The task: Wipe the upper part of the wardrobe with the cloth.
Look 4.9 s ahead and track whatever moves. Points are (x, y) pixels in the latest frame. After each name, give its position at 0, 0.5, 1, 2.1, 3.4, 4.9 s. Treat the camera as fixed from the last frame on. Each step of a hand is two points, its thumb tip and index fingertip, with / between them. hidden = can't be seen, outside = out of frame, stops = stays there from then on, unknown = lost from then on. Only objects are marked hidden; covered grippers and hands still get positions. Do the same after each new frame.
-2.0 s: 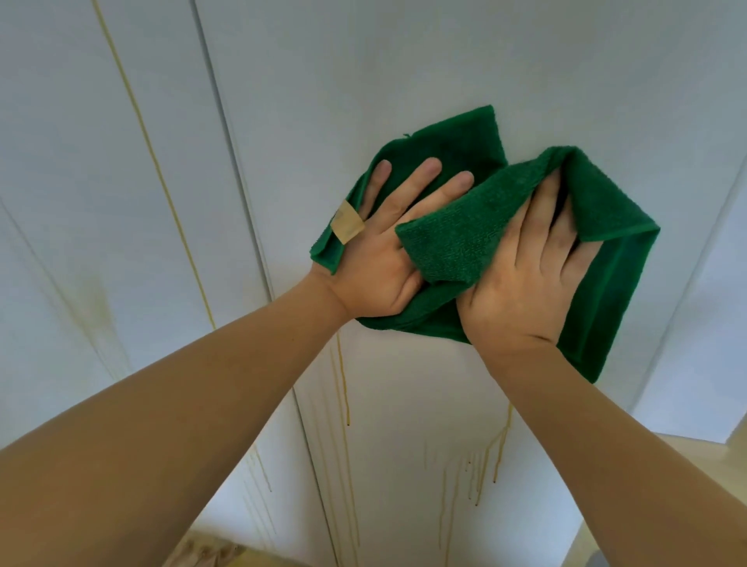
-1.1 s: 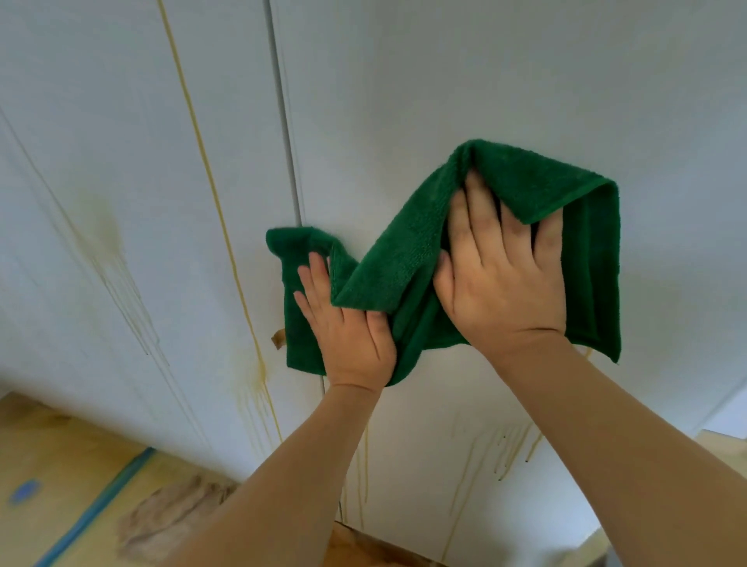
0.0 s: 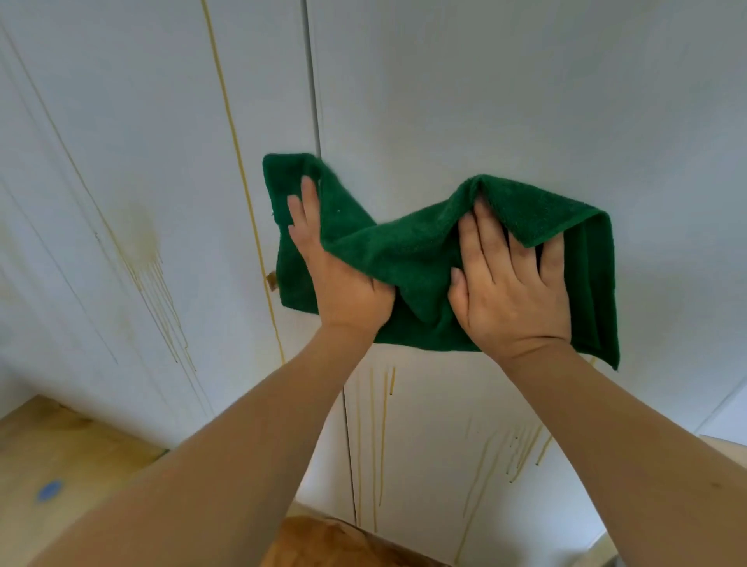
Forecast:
green cloth: (430, 263) (428, 274) (431, 279) (542, 295) (487, 296) (497, 368)
left hand: (383, 220)/(311, 180) (381, 262)/(333, 221) (381, 272)/(345, 234) (456, 266)/(433, 222) (428, 272)/(360, 264) (475, 387)/(489, 336)
right hand: (460, 260)/(475, 203) (457, 266)/(471, 206) (457, 264)/(470, 207) (587, 285)/(605, 226) (532, 297)/(525, 248) (519, 380)/(544, 348)

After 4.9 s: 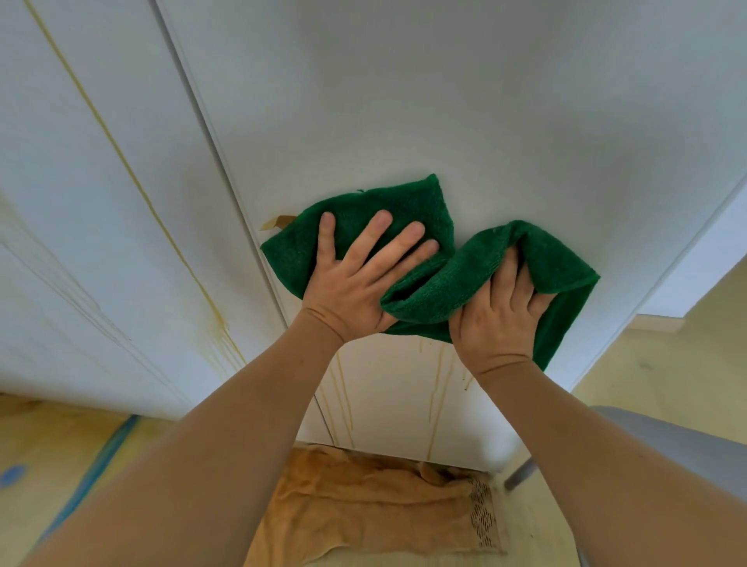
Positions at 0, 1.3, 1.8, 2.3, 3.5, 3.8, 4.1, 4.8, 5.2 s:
green cloth: (441, 271) (404, 326) (392, 339) (420, 344) (410, 356) (442, 326) (413, 347) (379, 370) (373, 368)
left hand: (420, 296)/(428, 235) (376, 323)/(360, 316) (361, 347)/(343, 332) (357, 314)/(320, 317) (362, 325)/(309, 316) (366, 314)/(319, 298) (375, 336)/(321, 313) (348, 350)/(339, 338) (340, 349)/(326, 337)
right hand: (466, 281)/(491, 242) (458, 337)/(415, 322) (462, 357)/(410, 353) (476, 360)/(443, 341) (454, 381)/(438, 354) (484, 372)/(488, 305) (457, 387)/(454, 334) (421, 378)/(392, 364) (434, 370)/(380, 373)

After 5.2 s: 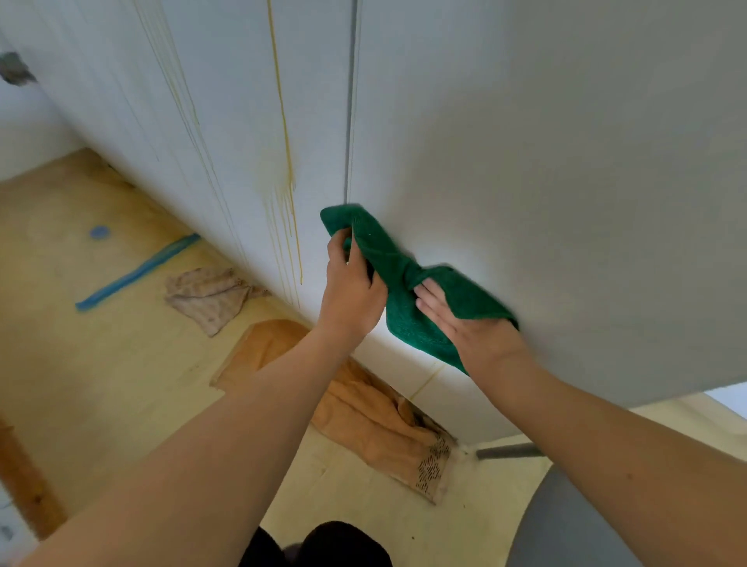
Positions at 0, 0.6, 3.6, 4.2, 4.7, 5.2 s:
green cloth: (406, 290) (413, 287) (379, 349) hidden hidden (484, 331)
left hand: (385, 255)/(377, 238) (373, 259)/(378, 254) unknown
right hand: (463, 324)/(411, 297) (477, 328)/(432, 271) (386, 339)/(357, 319) unknown

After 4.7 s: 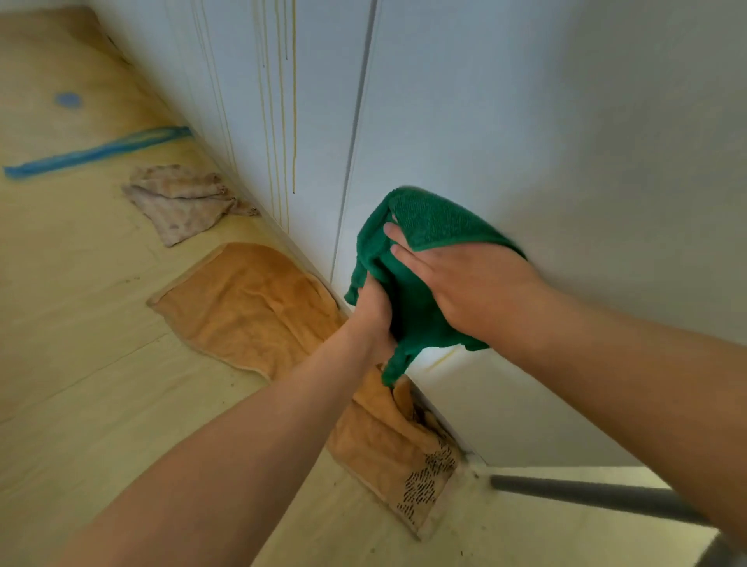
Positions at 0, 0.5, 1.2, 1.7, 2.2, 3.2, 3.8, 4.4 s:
green cloth: hidden (672, 207) (448, 305) (526, 396) (458, 330) (563, 331) (500, 386) outside

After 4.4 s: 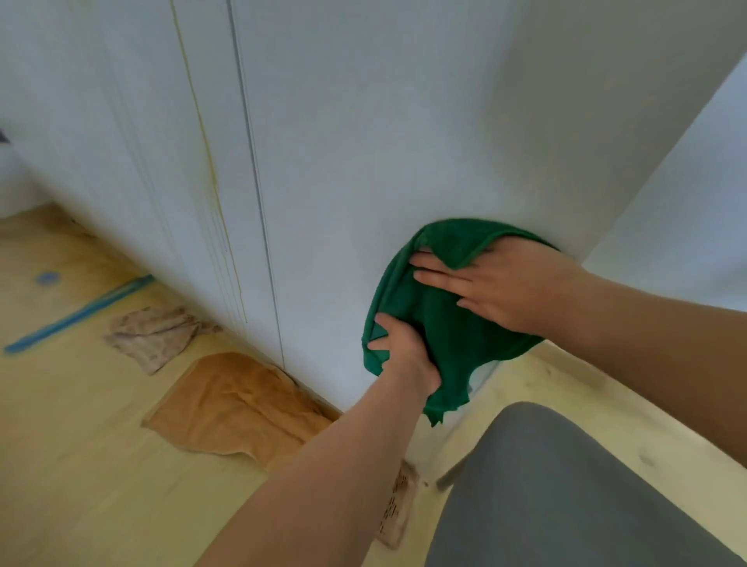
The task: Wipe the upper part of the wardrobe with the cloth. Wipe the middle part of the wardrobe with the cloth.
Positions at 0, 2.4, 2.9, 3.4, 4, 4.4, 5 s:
green cloth: (446, 306) hidden (460, 247) (450, 224) outside outside (439, 273)

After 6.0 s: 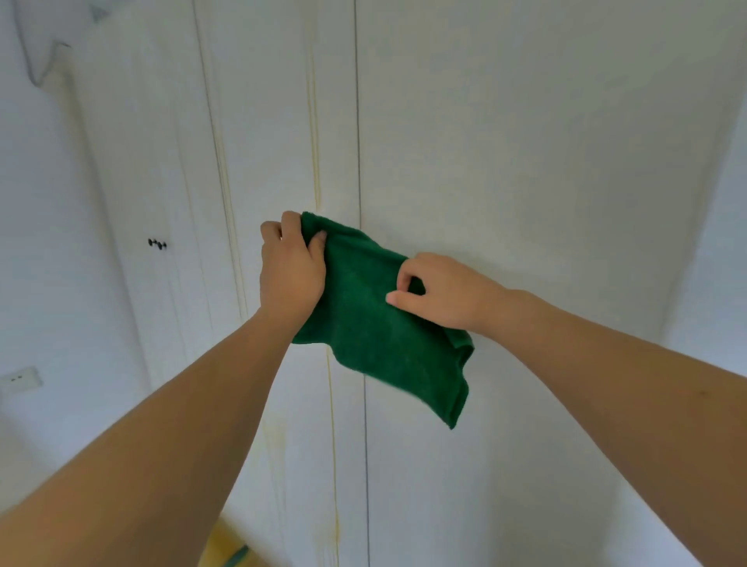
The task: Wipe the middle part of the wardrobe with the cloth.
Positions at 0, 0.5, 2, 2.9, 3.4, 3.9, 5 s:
green cloth: (376, 318) (263, 145) (250, 112) (208, 5) (246, 28) outside (249, 1)
left hand: (315, 228)/(300, 225) (252, 35)/(240, 28) (185, 54)/(191, 42) outside outside outside outside
right hand: (392, 297)/(401, 296) (326, 151)/(355, 138) (243, 49)/(254, 29) outside outside outside outside

